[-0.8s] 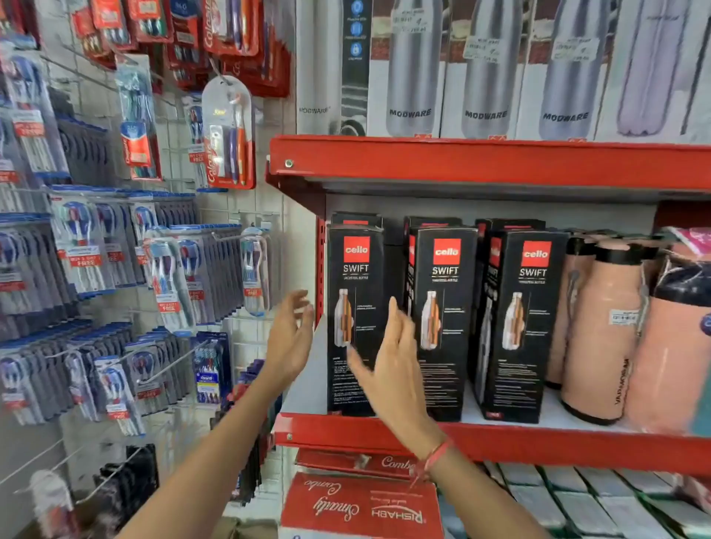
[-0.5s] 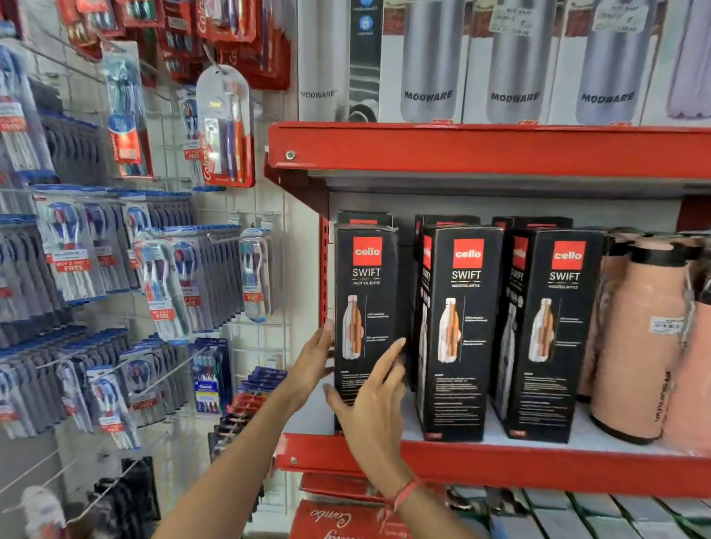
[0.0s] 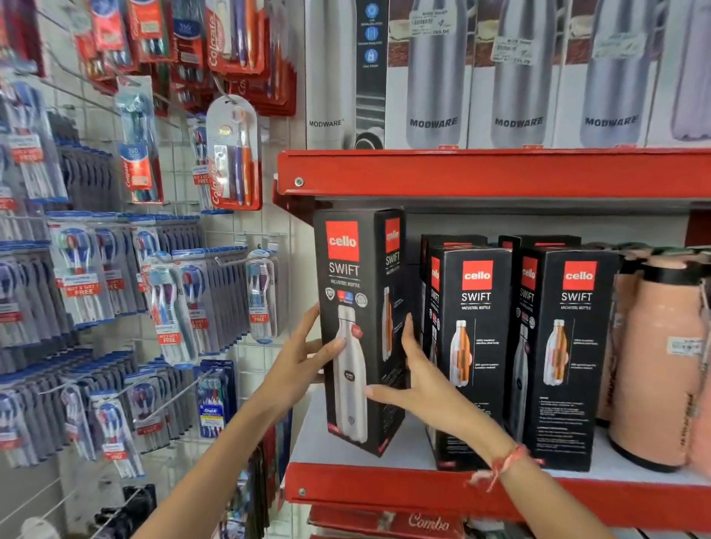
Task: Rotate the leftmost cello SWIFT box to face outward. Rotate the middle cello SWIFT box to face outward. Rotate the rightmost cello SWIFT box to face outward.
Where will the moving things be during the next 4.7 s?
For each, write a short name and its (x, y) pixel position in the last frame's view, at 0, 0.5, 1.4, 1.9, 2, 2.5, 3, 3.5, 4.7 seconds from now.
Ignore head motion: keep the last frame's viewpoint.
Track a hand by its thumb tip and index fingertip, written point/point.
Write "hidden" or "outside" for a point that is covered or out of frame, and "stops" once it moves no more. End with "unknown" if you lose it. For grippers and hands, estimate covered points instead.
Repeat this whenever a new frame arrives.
black cello SWIFT bottle box: (360, 330) (370, 351) (362, 348) stops
black cello SWIFT bottle box: (471, 356) (471, 356) (471, 356) (463, 350) (451, 336) (514, 366) (477, 347) (471, 355) (475, 354)
black cello SWIFT bottle box: (567, 358) (567, 358) (567, 358) (567, 358) (567, 358) (567, 358) (567, 358) (567, 358) (603, 333)
left hand: (346, 342)/(337, 302) (358, 361)/(336, 312) (415, 373)/(420, 356) (423, 355)/(423, 348) (420, 352)/(425, 345) (482, 385)/(454, 345) (465, 375)/(439, 312) (456, 376)/(435, 330) (596, 403)/(555, 336)
right hand: (362, 388)/(408, 312) (375, 376)/(393, 322) (475, 406)/(497, 367) (440, 402)/(509, 359) (444, 395)/(511, 344) (512, 450)/(567, 348) (483, 381)/(499, 315) (488, 393)/(497, 334) (627, 423)/(634, 333)

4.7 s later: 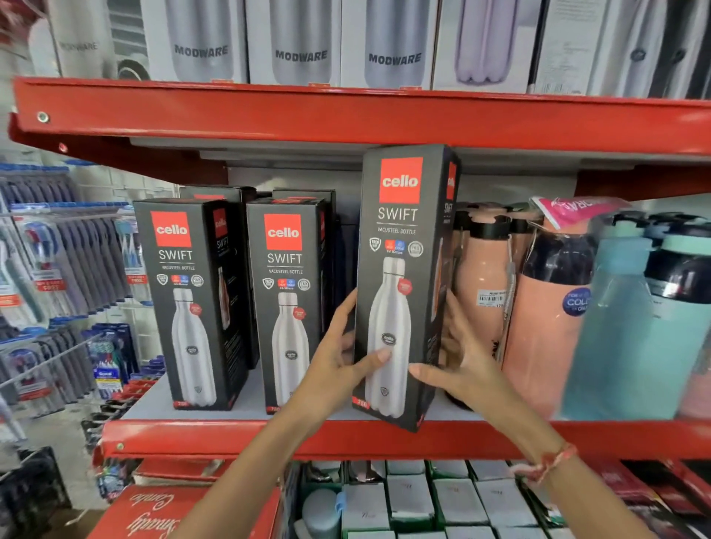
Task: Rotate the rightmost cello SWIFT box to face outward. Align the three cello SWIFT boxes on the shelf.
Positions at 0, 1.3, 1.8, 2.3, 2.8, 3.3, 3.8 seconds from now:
black cello SWIFT bottle box: (191, 303) (191, 303) (191, 307) (178, 313) (170, 313) stops
black cello SWIFT bottle box: (289, 308) (289, 308) (289, 308) (289, 308) (286, 312) (274, 317) (275, 314)
black cello SWIFT bottle box: (404, 287) (406, 309) stops
left hand: (385, 353)/(361, 290) (235, 323)/(242, 301) (135, 336)/(139, 304) (115, 362)/(120, 321) (225, 346)/(240, 314) (212, 372)/(235, 332) (327, 361)/(339, 334)
right hand: (403, 370)/(443, 287) (293, 318)/(302, 269) (140, 354)/(200, 306) (153, 374)/(207, 324) (281, 345)/(320, 311) (264, 377)/(315, 325) (404, 348)/(426, 327)

